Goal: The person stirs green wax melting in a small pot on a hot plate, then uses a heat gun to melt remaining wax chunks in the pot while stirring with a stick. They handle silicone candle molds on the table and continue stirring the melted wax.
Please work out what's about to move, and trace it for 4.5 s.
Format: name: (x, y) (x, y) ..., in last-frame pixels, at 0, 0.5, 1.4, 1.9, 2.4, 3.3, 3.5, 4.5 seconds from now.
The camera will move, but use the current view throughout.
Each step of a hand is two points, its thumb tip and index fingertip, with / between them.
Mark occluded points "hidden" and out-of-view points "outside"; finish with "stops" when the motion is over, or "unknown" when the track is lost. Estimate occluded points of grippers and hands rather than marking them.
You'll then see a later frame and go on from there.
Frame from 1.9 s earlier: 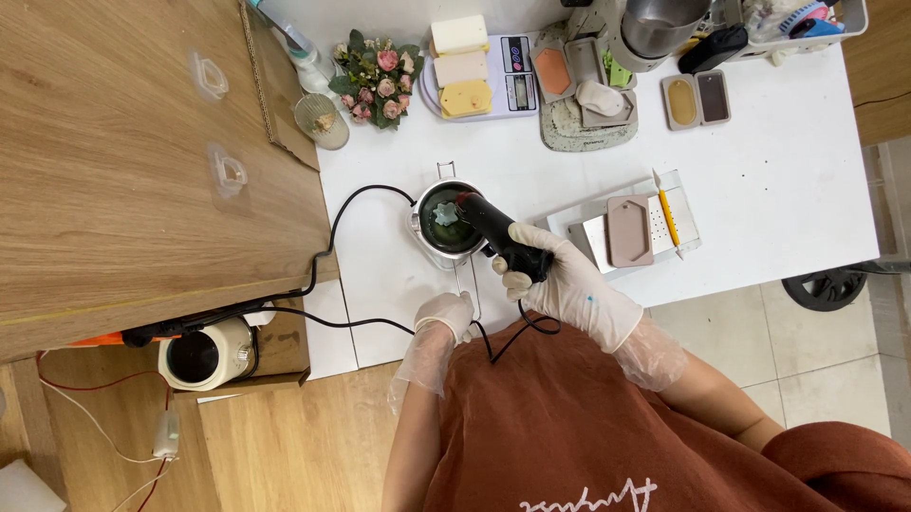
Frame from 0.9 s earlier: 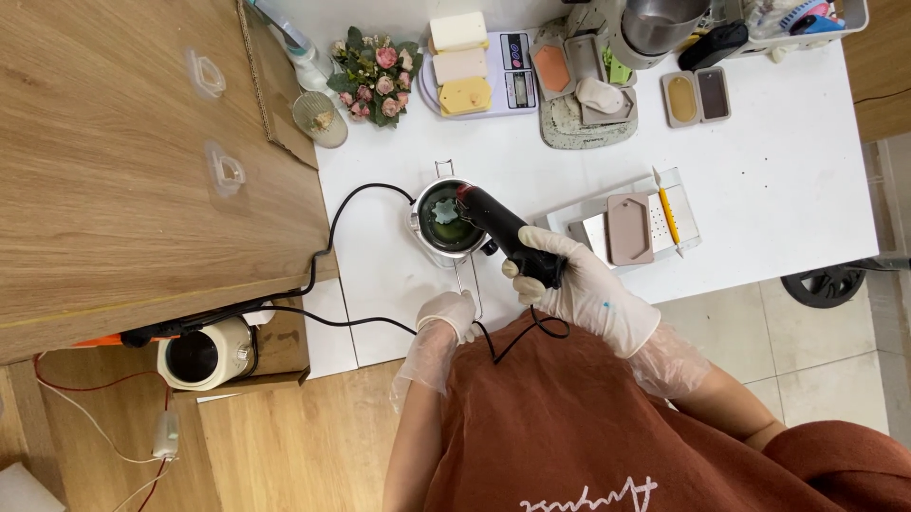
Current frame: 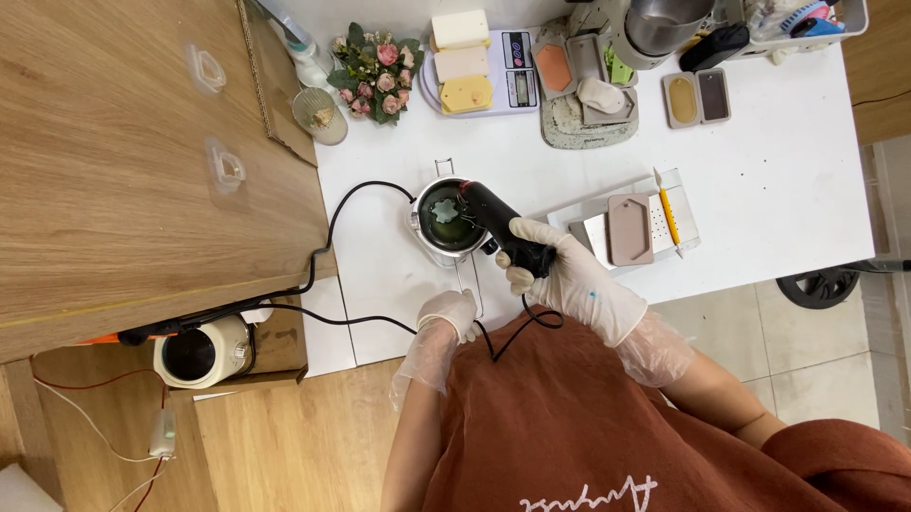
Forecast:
black heat gun with red nozzle: (505, 228) (481, 233) (505, 235) (551, 235) (528, 273) (404, 409) (395, 433) (320, 438)
left hand: (469, 288)/(477, 332) (469, 290)/(475, 330) (469, 288)/(477, 329) (469, 295)/(474, 323) (457, 305)/(448, 331) (407, 378)/(404, 371) (379, 431)/(404, 397) (329, 418)/(319, 438)
right hand: (525, 221)/(511, 230) (496, 228)/(486, 245) (526, 242)/(515, 252) (581, 245)/(555, 254) (569, 277)/(542, 297) (447, 423)/(413, 407) (423, 483)/(379, 431) (465, 335)/(447, 301)

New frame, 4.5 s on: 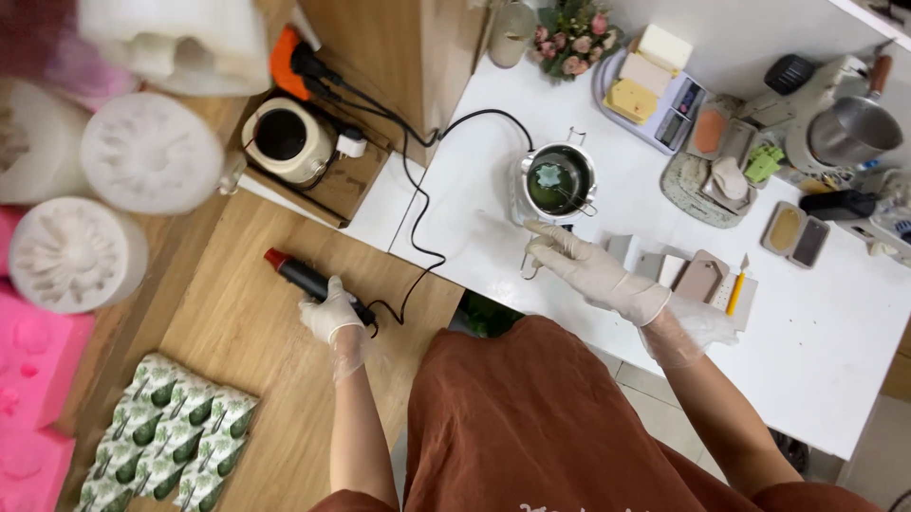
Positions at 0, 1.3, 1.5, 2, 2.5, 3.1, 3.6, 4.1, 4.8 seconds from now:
small metal stirring spoon: (572, 196) (576, 171) (573, 159) (579, 164) (573, 164) stops
left hand: (335, 274)/(311, 288) (614, 212)/(559, 236) (552, 229)/(526, 229) (533, 234)/(539, 252) (529, 226)/(541, 250) (527, 229)/(540, 252) (527, 226)/(540, 251) (527, 226)/(539, 251) (526, 218)/(544, 244)
right hand: (536, 254)/(528, 225) (584, 158)/(585, 152) (583, 150)/(579, 145) (609, 151)/(600, 152) (599, 158)/(589, 161) (593, 160)/(588, 156) (591, 159)/(580, 160) (592, 162)/(596, 161) (591, 158)/(584, 161)

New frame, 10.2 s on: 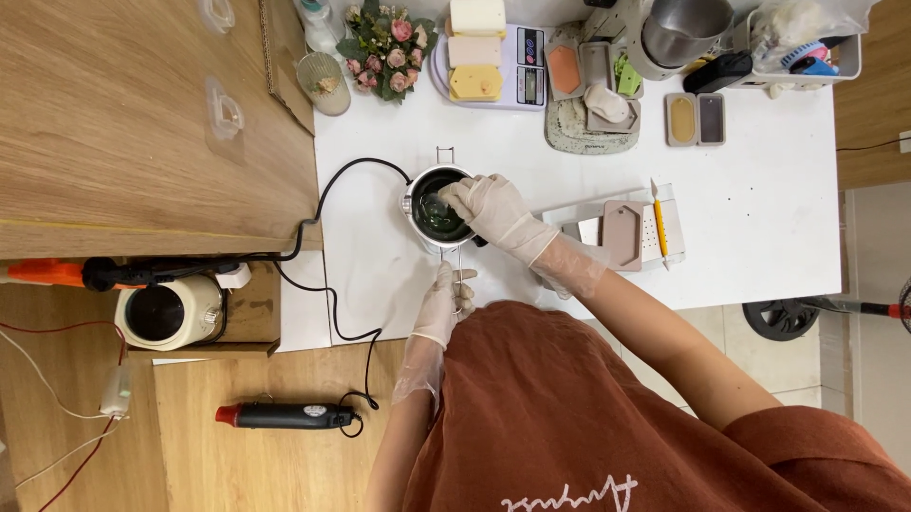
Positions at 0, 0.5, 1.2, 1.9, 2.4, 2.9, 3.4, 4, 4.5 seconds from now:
right hand: (447, 201)/(450, 196) (454, 199)/(452, 195) (460, 202)/(466, 197) (464, 211)/(464, 204) (466, 212)/(460, 203) (465, 214)/(461, 206) (458, 215)/(453, 207) stops

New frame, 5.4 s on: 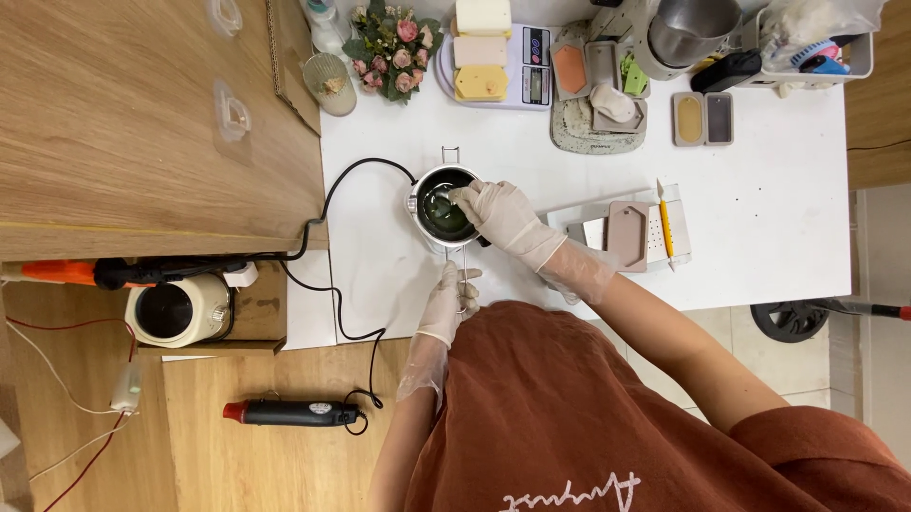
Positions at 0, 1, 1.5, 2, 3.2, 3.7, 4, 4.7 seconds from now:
small metal stirring spoon: (448, 195) (458, 202) (457, 202) (457, 203) (454, 203) (456, 203) (462, 189) (467, 184)
right hand: (460, 203)/(459, 196) (466, 199)/(466, 199) (464, 200)/(466, 201) (464, 197)/(469, 199) (461, 202)/(459, 200) (461, 202)/(460, 200) (467, 192)/(473, 188) (478, 184)/(481, 180)

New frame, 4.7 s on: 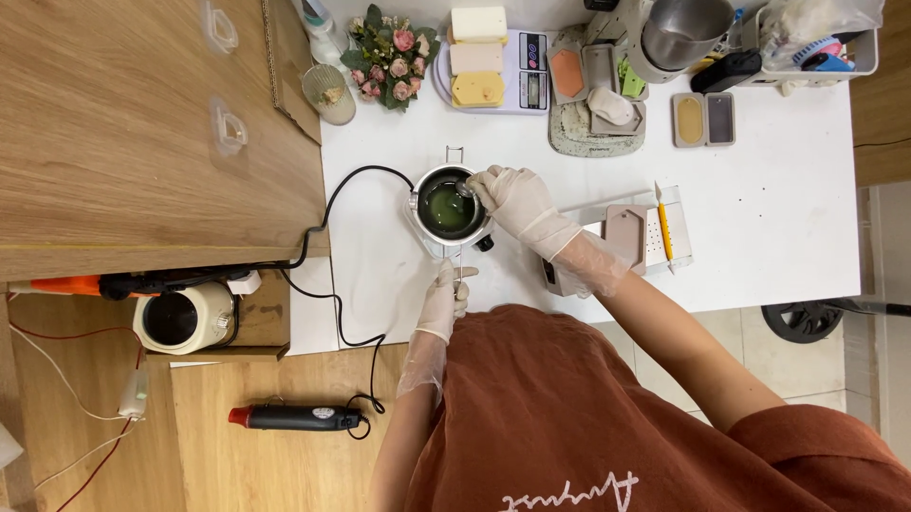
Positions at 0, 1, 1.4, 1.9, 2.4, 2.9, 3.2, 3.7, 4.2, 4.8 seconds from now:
small metal stirring spoon: (464, 189) (461, 188) (458, 185) (452, 196) stops
right hand: (474, 188)/(478, 185) (467, 182)/(477, 184) (461, 180)/(474, 182) (452, 192)/(461, 189) (447, 193)/(455, 187) (447, 192)/(455, 187) (447, 191)/(455, 186) (449, 190)/(459, 186) (446, 186)/(457, 183) (446, 181)/(458, 184)

